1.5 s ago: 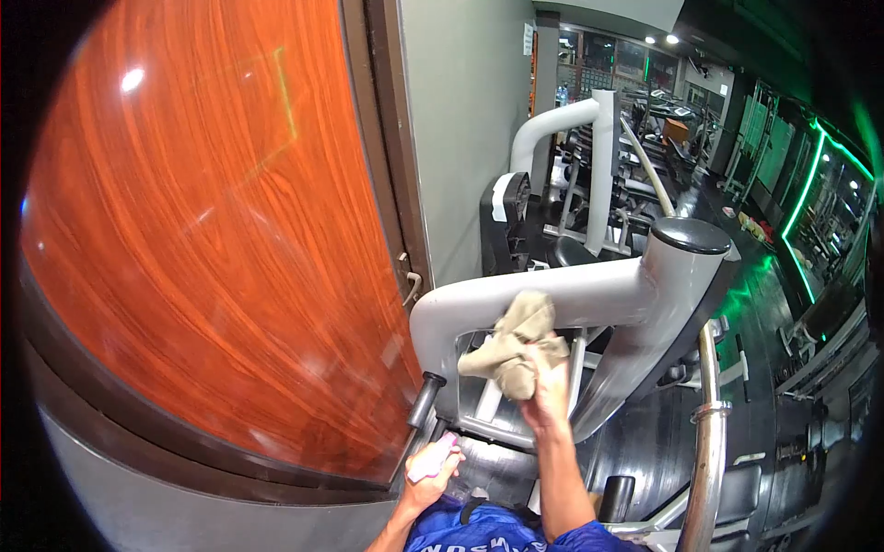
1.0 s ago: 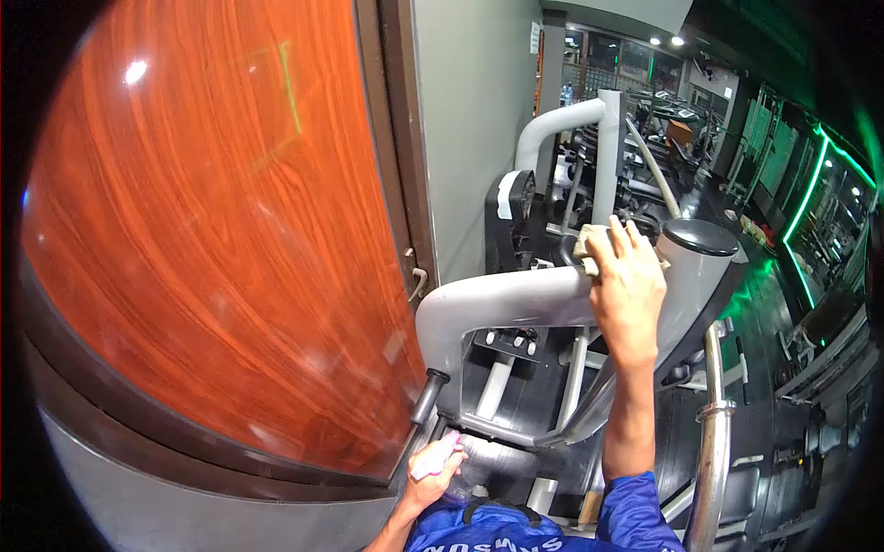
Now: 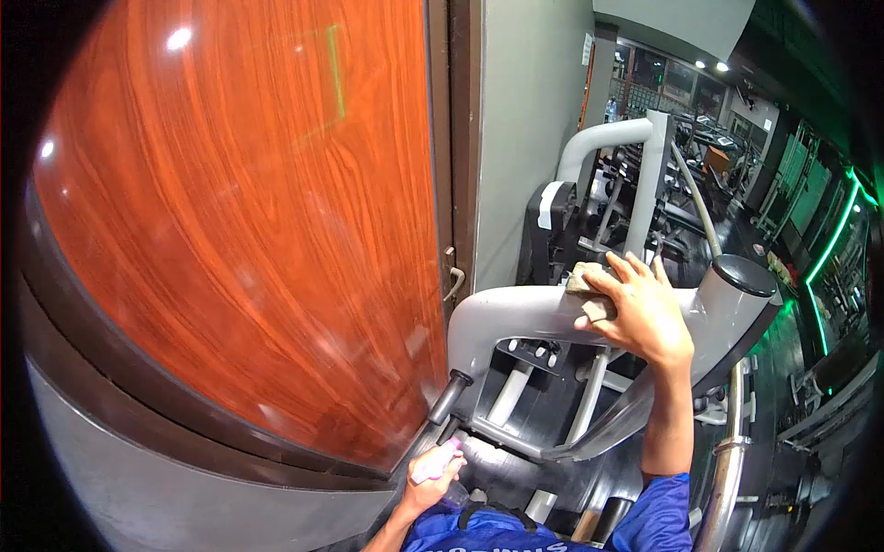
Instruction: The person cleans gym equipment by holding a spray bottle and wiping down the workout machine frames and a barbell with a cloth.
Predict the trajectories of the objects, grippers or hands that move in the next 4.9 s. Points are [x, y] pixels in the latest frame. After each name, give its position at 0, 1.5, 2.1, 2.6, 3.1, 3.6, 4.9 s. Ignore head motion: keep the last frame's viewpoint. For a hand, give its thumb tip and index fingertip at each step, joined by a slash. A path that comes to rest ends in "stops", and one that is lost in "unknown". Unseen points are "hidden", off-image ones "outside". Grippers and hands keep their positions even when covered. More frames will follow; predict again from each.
beige cleaning cloth: [594, 290] [449, 302] [443, 336] [555, 273] [644, 280] [623, 281] [482, 410]
spray bottle with pink nozzle: [438, 464] [395, 466] [386, 460] [438, 453] [444, 453] [438, 455] [421, 463]
left hand: [460, 461]/[460, 452] [413, 459]/[414, 453] [404, 452]/[400, 440] [459, 449]/[459, 439] [467, 452]/[468, 437] [460, 454]/[460, 446] [441, 461]/[440, 451]
right hand: [588, 316]/[595, 271] [434, 324]/[438, 318] [433, 354]/[435, 348] [565, 284]/[564, 272] [630, 297]/[623, 266] [618, 304]/[614, 277] [495, 403]/[497, 393]

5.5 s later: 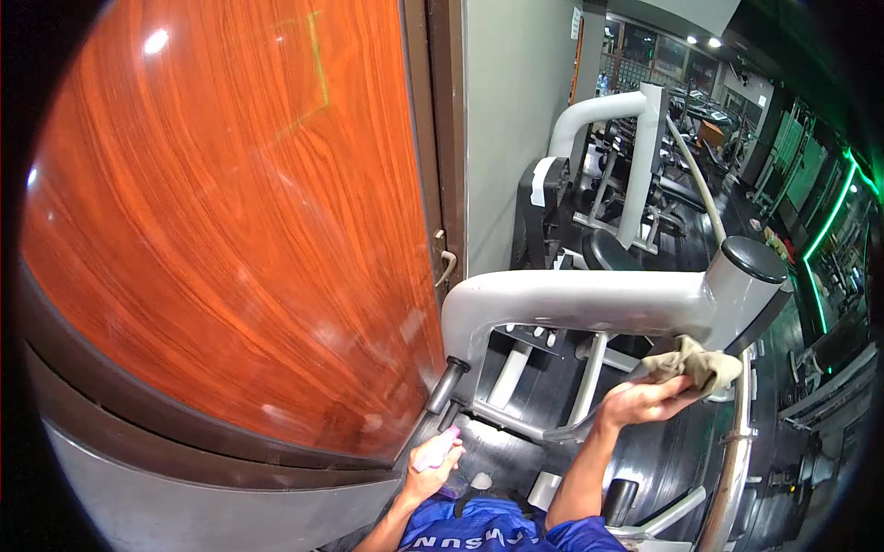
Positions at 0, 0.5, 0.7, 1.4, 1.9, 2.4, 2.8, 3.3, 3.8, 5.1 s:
beige cleaning cloth: [695, 367] [702, 335] [696, 331] [564, 321] [571, 321] [487, 320] [444, 354] [440, 377] [444, 368] [436, 359]
spray bottle with pink nozzle: [437, 454] [420, 454] [421, 454] [412, 458] [396, 467] [403, 467] [389, 473] [400, 469] [399, 463] [405, 457]
left hand: [459, 449]/[459, 436] [443, 450]/[441, 438] [444, 451]/[442, 440] [433, 452]/[432, 440] [412, 460]/[412, 452] [422, 461]/[420, 452] [406, 467]/[403, 459] [416, 463]/[414, 455] [415, 457]/[411, 445] [422, 450]/[421, 444]
right hand: [689, 378]/[707, 367] [684, 340]/[715, 337] [678, 337]/[708, 335] [554, 337]/[564, 314] [550, 338]/[574, 321] [469, 335]/[481, 320] [442, 369]/[450, 352] [442, 393]/[446, 375] [447, 381]/[452, 364] [443, 373]/[443, 361]

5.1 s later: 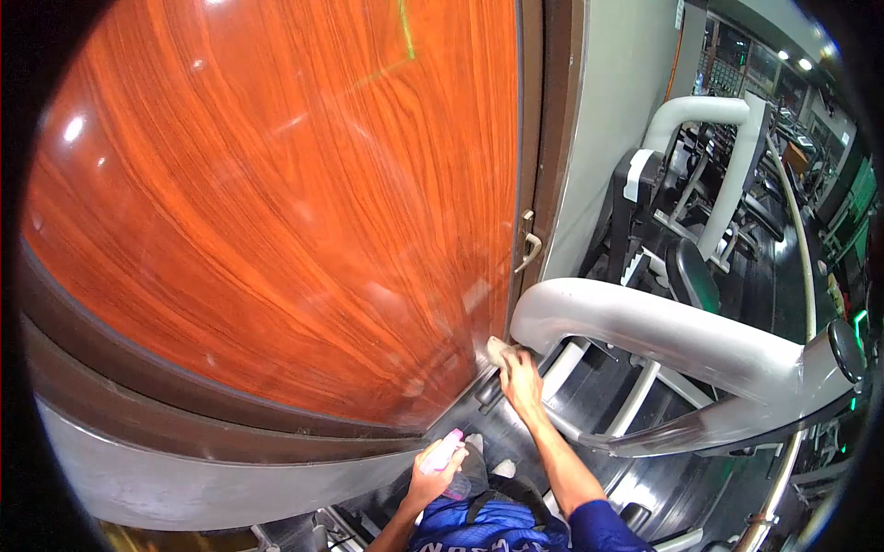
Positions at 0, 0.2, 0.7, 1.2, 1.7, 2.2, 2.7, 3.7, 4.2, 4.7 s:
beige cleaning cloth: [500, 352] [500, 356] [487, 360] [498, 399] [660, 394] [727, 301] [528, 271] [570, 271] [663, 286] [520, 298]
spray bottle with pink nozzle: [443, 455] [442, 458] [444, 458] [452, 446] [516, 385] [500, 376] [435, 388] [445, 406] [429, 391] [404, 385]
left hand: [463, 452]/[463, 445] [462, 455]/[462, 448] [462, 457]/[462, 446] [472, 445]/[473, 429] [537, 386]/[545, 363] [525, 378]/[530, 360] [457, 386]/[460, 375] [466, 411]/[471, 394] [453, 394]/[456, 379] [428, 392]/[435, 370]
right hand: [504, 369]/[506, 356] [497, 367]/[499, 360] [494, 377]/[490, 363] [513, 398]/[507, 386] [693, 415]/[673, 379] [724, 331]/[732, 293] [525, 287]/[530, 277] [557, 295]/[556, 279] [656, 332]/[650, 287] [507, 338]/[501, 315]

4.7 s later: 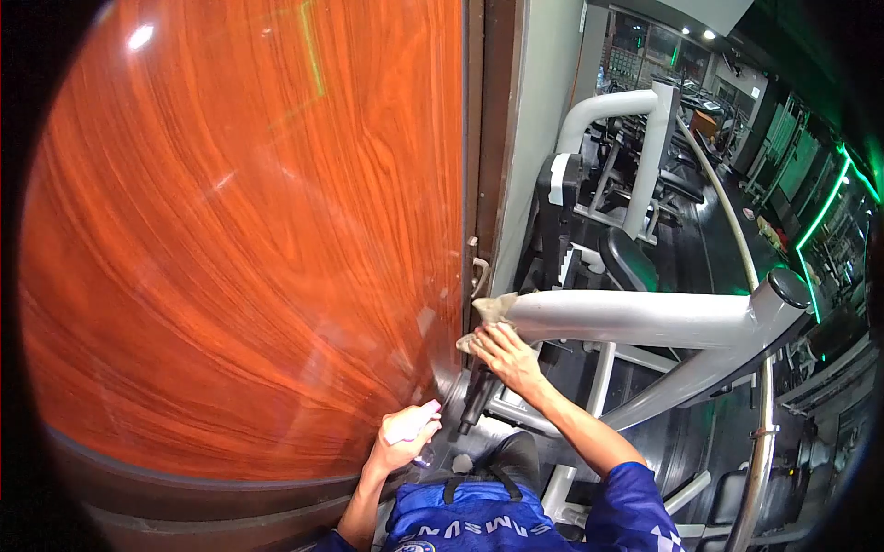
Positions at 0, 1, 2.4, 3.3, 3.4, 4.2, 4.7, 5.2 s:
beige cleaning cloth: [489, 320] [504, 383] [607, 284] [737, 313] [732, 318] [732, 330] [690, 334] [831, 276]
spray bottle with pink nozzle: [413, 428] [431, 441] [501, 408] [499, 422] [502, 424] [512, 429] [532, 423] [586, 415]
left hand: [437, 427]/[438, 406] [453, 440]/[455, 430] [524, 407]/[529, 395] [523, 423]/[527, 413] [527, 423]/[531, 413] [534, 429]/[538, 421] [557, 423]/[562, 413] [609, 417]/[615, 408]
right hand: [487, 359]/[476, 340] [521, 381]/[519, 361] [618, 309]/[610, 283] [735, 350]/[746, 318] [722, 351]/[741, 324] [716, 345]/[745, 338] [673, 354]/[695, 337] [828, 296]/[842, 275]

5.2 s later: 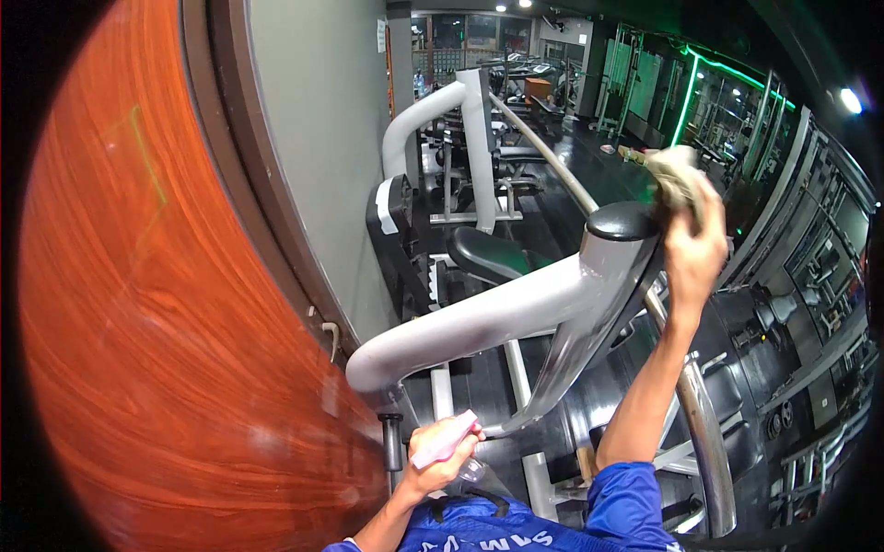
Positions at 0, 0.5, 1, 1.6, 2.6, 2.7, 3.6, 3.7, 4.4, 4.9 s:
beige cleaning cloth: [677, 182] [547, 242] [403, 322] [383, 342] [355, 418] [378, 445] [615, 412] [617, 411] [676, 296] [592, 361]
spray bottle with pink nozzle: [446, 444] [464, 436] [387, 439] [375, 458] [340, 475] [342, 480] [548, 395] [574, 381] [597, 351] [565, 457]
left hand: [472, 437]/[475, 427] [488, 432]/[492, 421] [405, 425]/[406, 418] [390, 443]/[392, 435] [354, 460]/[355, 454] [357, 462]/[357, 456] [571, 385]/[575, 378] [596, 372]/[599, 364] [615, 342]/[614, 333] [586, 450]/[587, 445]
right hand: [682, 206]/[694, 173] [570, 254]/[549, 230] [413, 341]/[404, 321] [424, 351]/[384, 320] [359, 428]/[359, 424] [382, 446]/[380, 444] [634, 409]/[619, 395] [636, 411]/[624, 396] [670, 310]/[706, 282] [588, 379]/[607, 352]

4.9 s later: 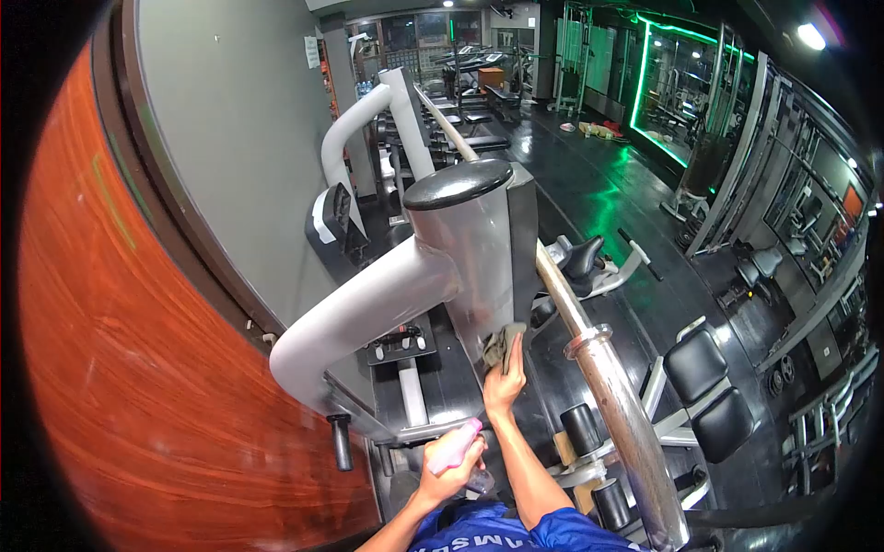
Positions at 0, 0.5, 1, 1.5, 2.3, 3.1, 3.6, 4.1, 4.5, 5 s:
beige cleaning cloth: [503, 345] [492, 235] [508, 355] [513, 294] [520, 320] [520, 365] [523, 354] [547, 346] [538, 340] [546, 356]
spray bottle with pink nozzle: [457, 451] [457, 451] [456, 460] [455, 464] [450, 470] [466, 472] [471, 472] [466, 471] [463, 471] [458, 471]
left hand: [481, 444]/[484, 438] [480, 442]/[483, 430] [477, 452]/[479, 436] [476, 459]/[477, 442] [473, 462]/[473, 449] [490, 468]/[490, 460] [493, 469]/[492, 461] [487, 469]/[486, 461] stops
right hand: [502, 365]/[518, 333] [500, 266]/[519, 220] [513, 364]/[523, 343] [510, 307]/[528, 284] [518, 326]/[531, 313] [532, 371]/[539, 353] [528, 360]/[536, 348] [555, 345]/[569, 336] [541, 340]/[546, 326] [555, 350]/[569, 340]

